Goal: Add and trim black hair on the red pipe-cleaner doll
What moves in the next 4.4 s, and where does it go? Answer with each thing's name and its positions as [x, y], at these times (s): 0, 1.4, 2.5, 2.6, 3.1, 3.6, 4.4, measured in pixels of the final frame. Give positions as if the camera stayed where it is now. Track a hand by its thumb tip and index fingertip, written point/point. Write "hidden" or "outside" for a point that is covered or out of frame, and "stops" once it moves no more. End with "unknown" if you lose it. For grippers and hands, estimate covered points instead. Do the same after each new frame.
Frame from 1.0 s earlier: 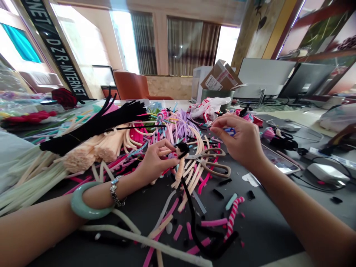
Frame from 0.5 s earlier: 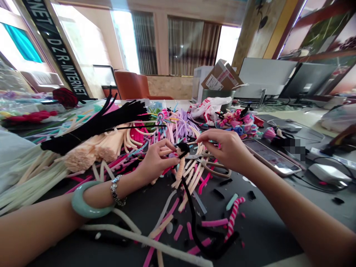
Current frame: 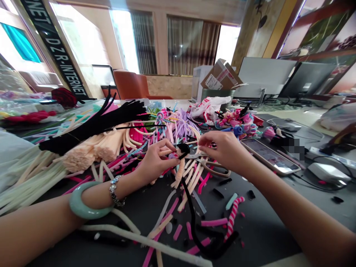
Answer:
red pipe-cleaner doll with black hair: [177, 152] [167, 142] [164, 141] [163, 141] [165, 142] [165, 142] [161, 139]
scissors with beige handles: [202, 157] [217, 131] [207, 137] [205, 140] [204, 142] [204, 141] [196, 142]
left hand: [182, 160]/[174, 153] [174, 148]/[165, 141] [169, 144]/[162, 138] [169, 144]/[163, 138] [170, 145]/[163, 139] [170, 146]/[164, 139] [168, 142]/[160, 137]
right hand: [200, 148]/[201, 148] [222, 140]/[222, 152] [203, 147]/[207, 146] [202, 147]/[207, 145] [198, 146]/[204, 147] [200, 149]/[202, 147] [199, 151]/[207, 150]

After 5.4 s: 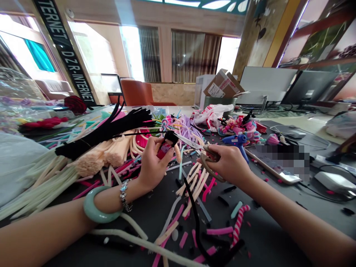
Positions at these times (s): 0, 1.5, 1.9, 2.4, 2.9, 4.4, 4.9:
red pipe-cleaner doll with black hair: [166, 145] [169, 148] [171, 149] stops
left hand: [171, 149]/[165, 143] [174, 151]/[167, 144] [175, 153]/[170, 145] stops
right hand: [205, 159]/[213, 161] [199, 161]/[207, 161] [199, 161]/[205, 156] stops

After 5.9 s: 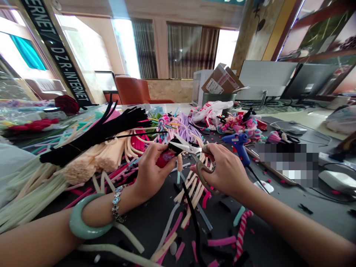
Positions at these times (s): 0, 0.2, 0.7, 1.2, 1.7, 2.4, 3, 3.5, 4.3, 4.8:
scissors with beige handles: [198, 152] [198, 152] [198, 153] [198, 153] [198, 154] [198, 154] [198, 154] [204, 146] [205, 167] [201, 168]
right hand: [197, 165]/[204, 158] [194, 166]/[204, 159] [193, 166]/[204, 161] [194, 166]/[204, 159] [194, 165]/[205, 160] [195, 165]/[204, 160] [196, 164]/[206, 161] [195, 159]/[208, 154] [199, 180]/[207, 182] [196, 182]/[207, 183]

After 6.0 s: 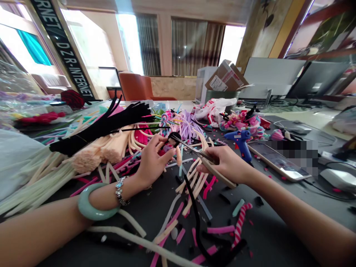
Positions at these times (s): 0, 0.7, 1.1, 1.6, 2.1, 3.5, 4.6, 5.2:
red pipe-cleaner doll with black hair: [169, 146] [169, 146] [169, 146] [169, 145] [169, 145] [172, 149] [186, 163] [187, 164]
scissors with beige handles: [202, 157] [203, 158] [204, 160] [205, 160] [204, 160] [223, 154] [223, 145] [225, 146]
left hand: [176, 149]/[168, 143] [175, 149]/[168, 144] [176, 149]/[169, 143] [175, 149]/[169, 136] [175, 149]/[169, 137] [177, 152]/[172, 138] [184, 168]/[187, 157] [185, 169]/[188, 159]
right hand: [197, 168]/[209, 167] [198, 171]/[210, 170] [198, 172]/[211, 171] [198, 172]/[210, 171] [198, 173]/[209, 171] [216, 168]/[223, 165] [236, 143]/[230, 138] [239, 142]/[234, 142]

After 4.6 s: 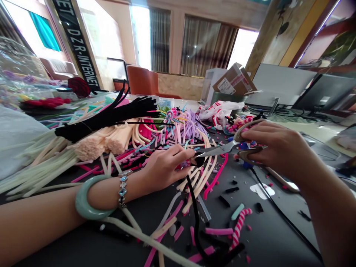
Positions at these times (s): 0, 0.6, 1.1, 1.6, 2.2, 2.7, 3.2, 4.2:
right hand: [243, 146]/[237, 141] [245, 146]/[241, 145] [242, 147]/[240, 146] [245, 147]/[240, 147] [243, 147]/[242, 148] [245, 147]/[241, 149] [245, 148]/[240, 147] [239, 147]/[236, 146]

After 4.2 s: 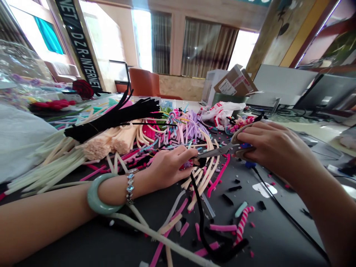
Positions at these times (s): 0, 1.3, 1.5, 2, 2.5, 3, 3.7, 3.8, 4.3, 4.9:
left hand: [191, 166]/[194, 156] [191, 165]/[194, 154] [191, 165]/[194, 154] [191, 164]/[194, 151] [192, 164]/[193, 151] [196, 166]/[195, 151] [198, 167]/[198, 151] [198, 167]/[198, 151] [195, 167]/[197, 147] [195, 166]/[197, 143]
right hand: [242, 146]/[238, 145] [236, 143]/[233, 141] [236, 143]/[233, 141] [236, 142]/[233, 140] [233, 145]/[232, 143] [237, 144]/[238, 144] stops

